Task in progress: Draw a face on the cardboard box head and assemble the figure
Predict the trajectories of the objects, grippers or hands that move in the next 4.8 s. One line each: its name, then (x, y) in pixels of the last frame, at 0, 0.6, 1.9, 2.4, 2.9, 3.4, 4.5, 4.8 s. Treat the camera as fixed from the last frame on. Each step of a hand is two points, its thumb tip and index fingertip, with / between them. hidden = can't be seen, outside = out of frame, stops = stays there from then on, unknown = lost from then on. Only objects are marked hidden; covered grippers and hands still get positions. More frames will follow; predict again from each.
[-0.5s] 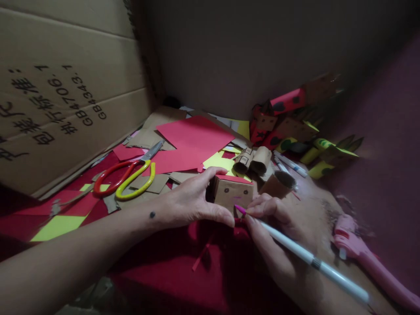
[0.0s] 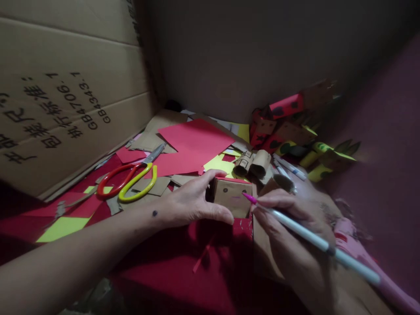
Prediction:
cardboard box head with red top: (232, 198) (231, 194) (236, 213) (236, 213) (238, 207) (240, 201) stops
white double-ended marker with pink tip: (303, 233) (303, 203) hidden (331, 228) (352, 241) (321, 265) (302, 256) (302, 255)
white marker cap: (358, 267) (294, 152) (182, 211) (182, 211) hidden hidden hidden hidden
left hand: (236, 220)/(229, 183) (234, 217)/(227, 171) (221, 185)/(209, 203) (214, 175)/(214, 177) unknown
right hand: (257, 211)/(257, 204) (303, 207)/(302, 149) unknown

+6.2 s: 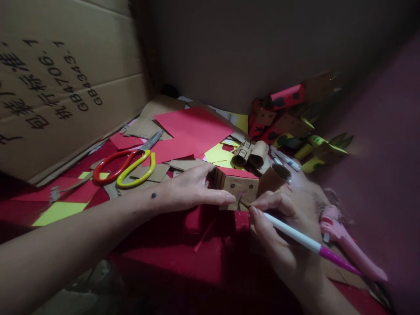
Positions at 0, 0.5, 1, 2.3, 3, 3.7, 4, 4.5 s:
white double-ended marker with pink tip: (295, 234) (296, 235) (305, 235) (293, 235) (294, 234) (298, 232) (305, 238) (297, 242)
right hand: (254, 207)/(256, 214) (254, 208)/(257, 215) (262, 209)/(264, 214) (256, 208)/(258, 214) (254, 208)/(256, 214) (255, 205)/(258, 214) (262, 206)/(263, 212) (257, 212)/(258, 217)

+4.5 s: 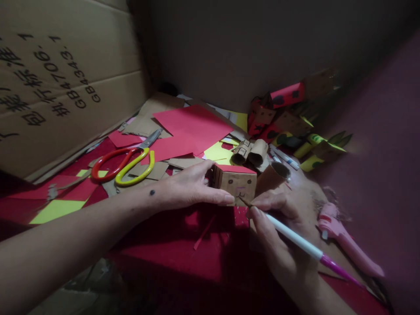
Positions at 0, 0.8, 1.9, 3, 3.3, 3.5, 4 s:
white double-ended marker with pink tip: (295, 238) (290, 236) (299, 235) (308, 234) (309, 236) (310, 236) (317, 234)
left hand: (237, 199)/(228, 178) (237, 200)/(231, 177) (236, 199)/(229, 177) (235, 200)/(227, 176) (233, 207)/(227, 177) (228, 211)/(226, 178) (232, 195)/(218, 180)
right hand: (257, 209)/(257, 214) (253, 207)/(253, 214) (259, 206)/(260, 210) (265, 204)/(270, 204) (265, 204)/(268, 204) (266, 206)/(269, 205) (275, 200)/(279, 200)

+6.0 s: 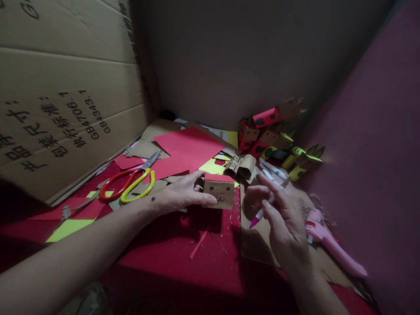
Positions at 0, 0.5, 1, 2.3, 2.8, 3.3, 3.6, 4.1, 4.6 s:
cardboard box head with red top: (219, 192) (218, 192) (224, 196) (238, 205) (240, 186) (234, 186) stops
white double-ended marker with pink tip: (264, 207) (270, 213) (293, 193) (304, 220) (312, 193) (302, 211) (294, 215) stops
left hand: (221, 200)/(216, 183) (222, 200)/(216, 184) (227, 214)/(219, 186) (253, 239)/(221, 165) (255, 203)/(227, 154) (246, 198)/(226, 163) (242, 199)/(219, 162) (244, 199)/(221, 165) (245, 198)/(226, 168)
right hand: (264, 201)/(262, 177) (263, 213)/(282, 172) (271, 191)/(270, 189) (298, 215)/(304, 210) (294, 187)/(292, 188) (265, 197)/(269, 196) (259, 199)/(262, 199) stops

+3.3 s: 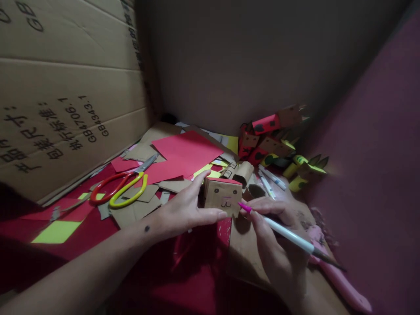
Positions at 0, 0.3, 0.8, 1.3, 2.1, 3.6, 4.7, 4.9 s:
white double-ended marker with pink tip: (289, 234) (281, 237) (280, 236) (279, 235) stops
left hand: (231, 213)/(218, 172) (228, 213)/(211, 170) (230, 214)/(214, 173) (230, 213)/(217, 177) (229, 214)/(216, 176) (229, 216)/(220, 183) stops
right hand: (253, 213)/(255, 213) (246, 214)/(247, 216) (245, 214)/(247, 216) (246, 215)/(247, 216) (245, 215)/(246, 218) stops

